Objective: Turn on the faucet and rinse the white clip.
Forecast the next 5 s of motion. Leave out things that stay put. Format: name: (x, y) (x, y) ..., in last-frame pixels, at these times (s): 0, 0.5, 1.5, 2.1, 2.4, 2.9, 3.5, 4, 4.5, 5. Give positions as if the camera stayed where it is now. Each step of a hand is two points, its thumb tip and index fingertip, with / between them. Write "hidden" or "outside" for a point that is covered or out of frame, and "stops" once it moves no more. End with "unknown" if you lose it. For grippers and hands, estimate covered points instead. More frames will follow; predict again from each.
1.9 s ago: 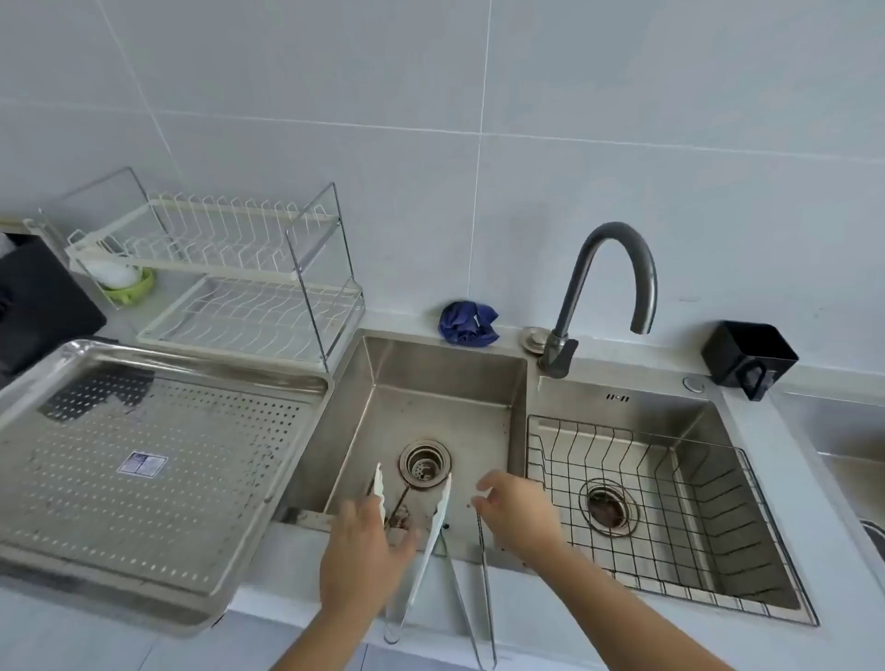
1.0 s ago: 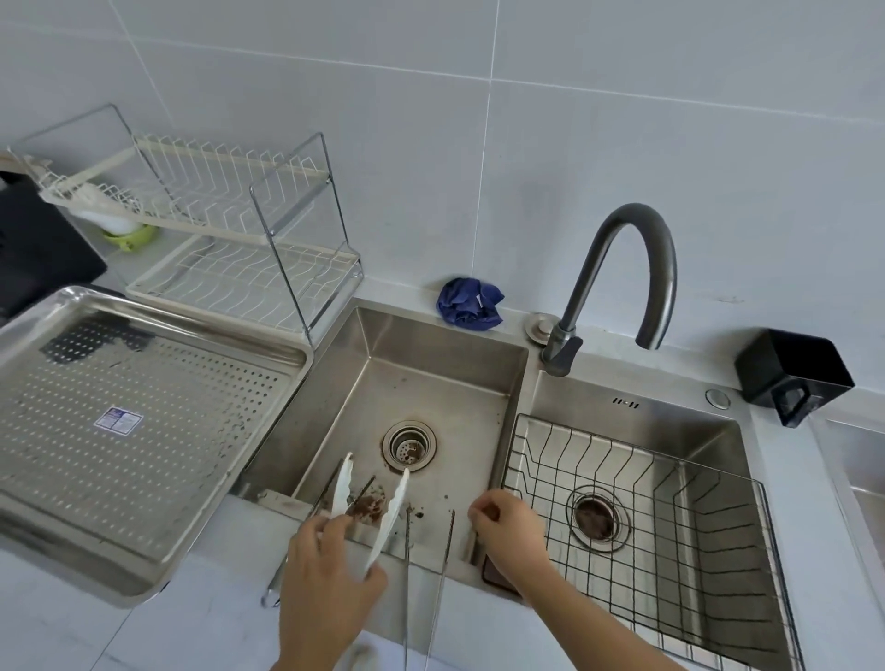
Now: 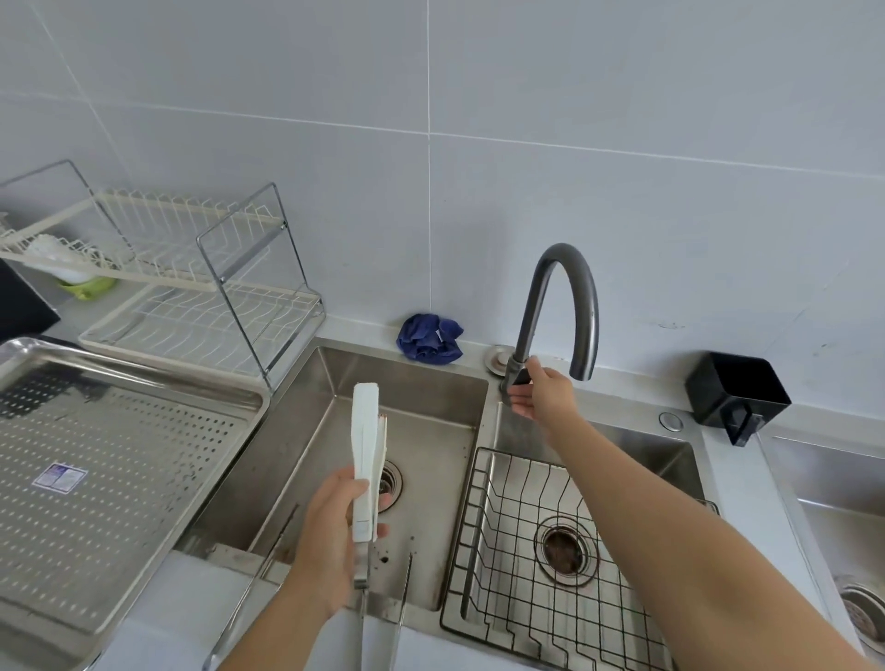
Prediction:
white-tipped tongs: (366, 477) (374, 478) (415, 492) (484, 490) (481, 492) (488, 481) (494, 479) (495, 478) (496, 465) (499, 464)
left hand: (364, 488)/(375, 471) (370, 493)/(382, 471) (443, 523)/(435, 488) (495, 520)/(499, 494) (490, 527)/(500, 506) (496, 512)/(510, 493) (497, 514)/(509, 506) (491, 507)/(506, 494) (493, 493)/(506, 479) (499, 481)/(509, 476)
right hand: (532, 359)/(520, 376) (527, 374)/(519, 383) (564, 413)/(554, 407) (526, 426)/(510, 446) (516, 439)/(510, 452) (522, 436)/(513, 446) (534, 438)/(527, 458) (539, 460)/(520, 470) (533, 439)/(527, 444) (546, 434)/(535, 453)

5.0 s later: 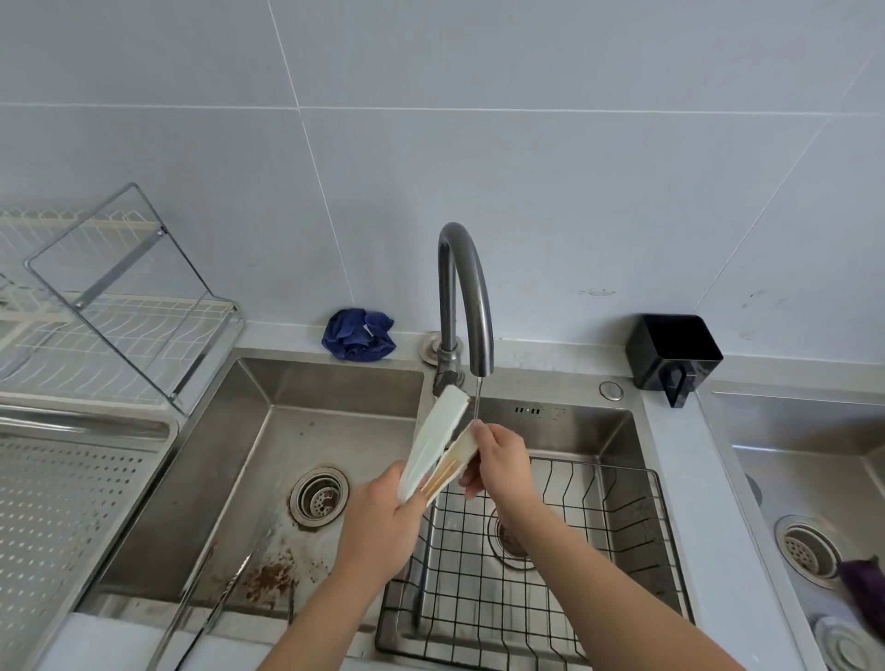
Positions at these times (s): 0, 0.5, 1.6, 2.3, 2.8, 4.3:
left hand: (419, 491)/(430, 483) (411, 494)/(422, 478) (390, 500)/(399, 479) (410, 491)/(417, 500) (404, 484)/(422, 478) (426, 479)/(443, 447)
right hand: (475, 428)/(465, 450) (464, 462)/(452, 455) (468, 453)/(445, 456) (474, 421)/(456, 438) (470, 402)/(449, 416) (453, 441)/(456, 431)

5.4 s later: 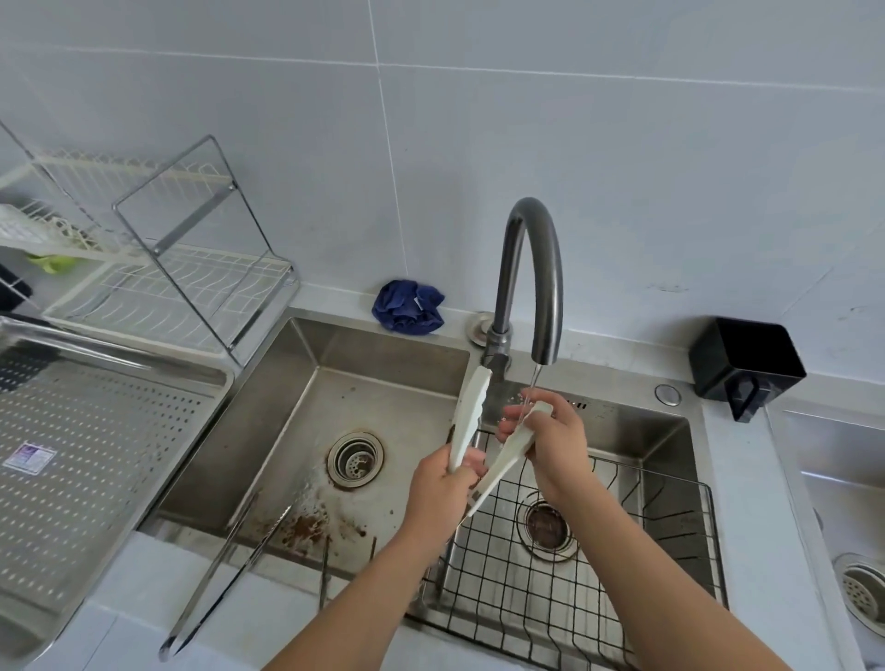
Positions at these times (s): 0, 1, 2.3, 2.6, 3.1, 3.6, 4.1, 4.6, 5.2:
white-tipped tongs: (476, 459) (499, 466) (509, 472) (503, 474) (489, 471) (486, 472) (502, 452) (461, 454) (467, 456)
left hand: (473, 471)/(491, 463) (502, 464)/(510, 467) (512, 448)/(526, 461) (506, 461)/(521, 470) (496, 466)/(525, 471) (495, 464)/(526, 471) (503, 444)/(508, 436) (478, 469)/(491, 447) (479, 457)/(490, 487)
right hand: (528, 423)/(520, 400) (549, 382)/(511, 413) (529, 368)/(520, 396) (515, 382)/(529, 419) (503, 394)/(496, 396) (505, 386)/(499, 375) (549, 390)/(541, 381) (495, 398)/(491, 393) (499, 404)/(500, 370)

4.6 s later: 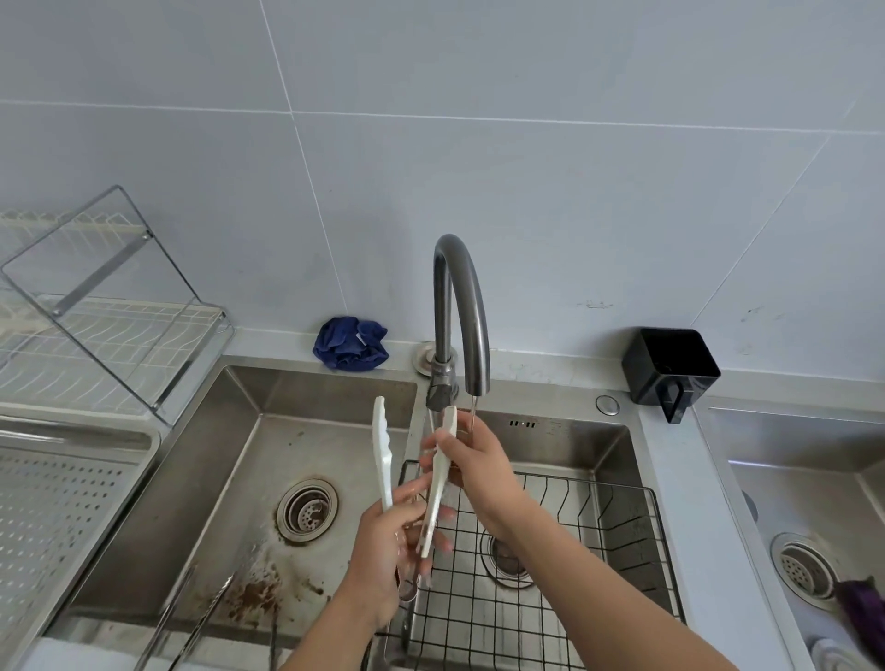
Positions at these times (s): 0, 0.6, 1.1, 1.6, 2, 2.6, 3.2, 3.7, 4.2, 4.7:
white-tipped tongs: (411, 494) (417, 496) (437, 513) (435, 500) (423, 480) (421, 501) (415, 503) (425, 481) (410, 487) (414, 489)
left hand: (429, 507)/(441, 482) (430, 494)/(444, 524) (436, 525)/(447, 546) (437, 516)/(448, 533) (419, 466)/(439, 485) (417, 505)/(426, 520) (404, 506)/(406, 523) (413, 492)/(411, 479) (398, 485)/(405, 502) (405, 487)/(416, 510)
right hand: (441, 431)/(436, 426) (444, 438)/(441, 403) (463, 430)/(451, 434) (447, 424)/(433, 434) (445, 419)/(447, 428) (461, 452)/(462, 425) (460, 463)/(449, 475) (454, 467)/(454, 445) (456, 461)/(455, 447) (461, 455)/(454, 442)

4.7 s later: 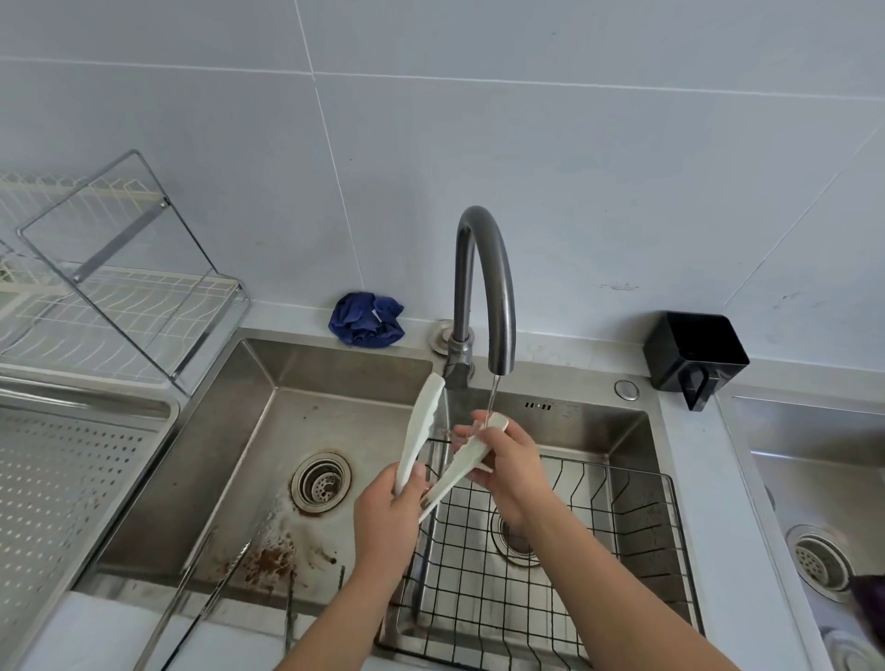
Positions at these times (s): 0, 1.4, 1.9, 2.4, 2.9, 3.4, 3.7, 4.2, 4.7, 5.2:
white-tipped tongs: (430, 466) (473, 427) (493, 430) (485, 442) (476, 439) (466, 430) (452, 466) (460, 465) (459, 480) (454, 478)
left hand: (421, 464)/(432, 487) (482, 450)/(486, 448) (469, 437)/(486, 455) (470, 466)/(491, 479) (456, 447)/(480, 461) (444, 437)/(467, 456) (448, 462)/(464, 479) (442, 462)/(471, 478) (452, 492)/(498, 520) (469, 481)/(479, 517)
right hand: (477, 434)/(471, 421) (504, 377)/(501, 395) (522, 393)/(517, 392) (492, 429)/(484, 430) (503, 412)/(512, 407) (479, 409)/(481, 410) (465, 409)/(473, 417) (475, 378)/(468, 398) (482, 432)/(475, 424) (476, 409)/(473, 409)

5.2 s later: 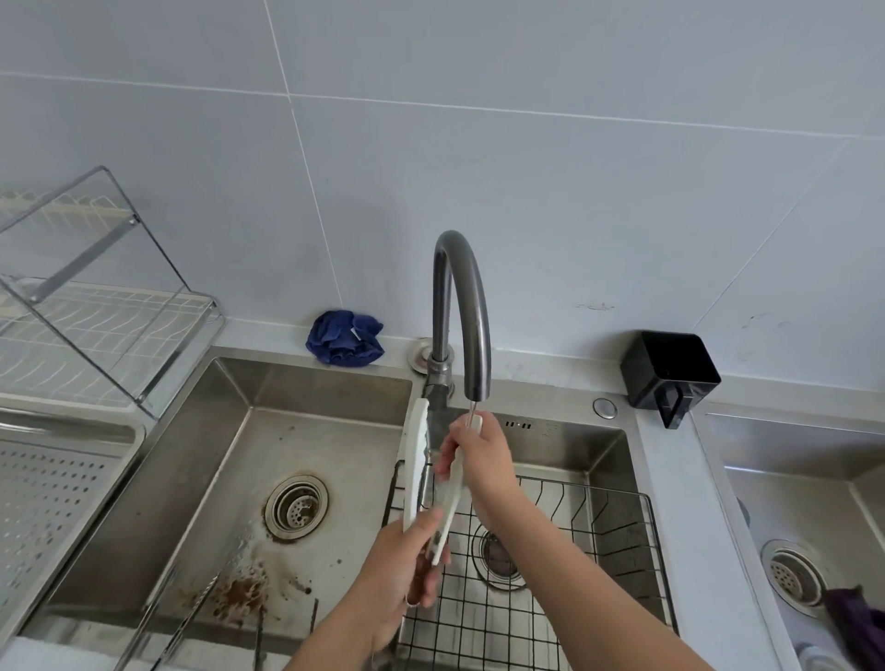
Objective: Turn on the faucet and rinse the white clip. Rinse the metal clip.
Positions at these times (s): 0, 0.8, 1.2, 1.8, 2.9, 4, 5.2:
white-tipped tongs: (431, 504) (447, 468) (532, 524) (550, 595) stops
metal tongs: (282, 645) (282, 645) (282, 645) (282, 645) outside (406, 585) (424, 540)
left hand: (446, 508)/(457, 544) (486, 538)/(486, 527) (432, 575)/(420, 519) (423, 612)/(413, 560) (315, 664)/(271, 648) (421, 538)/(415, 522) (437, 551)/(449, 520)
right hand: (455, 431)/(451, 431) (406, 458)/(454, 419) (494, 545)/(546, 462) (509, 612)/(563, 533) (469, 616)/(476, 588) (426, 468)/(422, 506) (447, 457)/(440, 460)

